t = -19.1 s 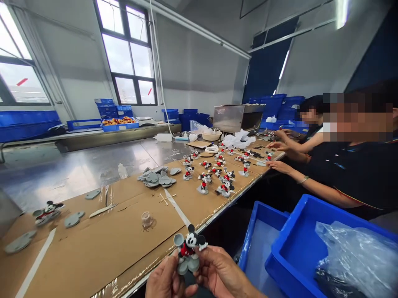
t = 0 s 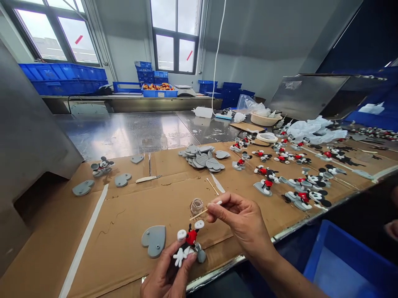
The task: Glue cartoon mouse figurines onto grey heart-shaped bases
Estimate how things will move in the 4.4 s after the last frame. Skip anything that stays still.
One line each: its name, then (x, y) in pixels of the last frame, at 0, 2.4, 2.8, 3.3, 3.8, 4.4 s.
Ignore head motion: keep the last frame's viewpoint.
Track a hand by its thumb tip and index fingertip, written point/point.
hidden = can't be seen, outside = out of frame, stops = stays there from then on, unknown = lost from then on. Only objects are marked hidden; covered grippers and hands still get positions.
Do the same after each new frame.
thin wooden glue swab: (206, 210) (205, 220) (201, 224) (208, 198) (207, 199) (198, 226)
right hand: (208, 203)/(212, 207) (206, 211)/(212, 216) (198, 224)/(206, 225) (208, 194)/(212, 197) (208, 194)/(213, 197) (196, 223)/(202, 226)

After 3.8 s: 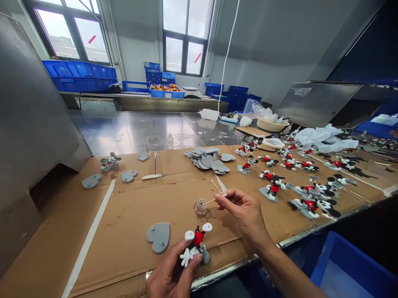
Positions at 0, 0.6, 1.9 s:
thin wooden glue swab: (213, 199) (205, 226) (214, 206)
right hand: (215, 195)/(219, 199) (203, 222)/(209, 226) (215, 200)/(219, 204)

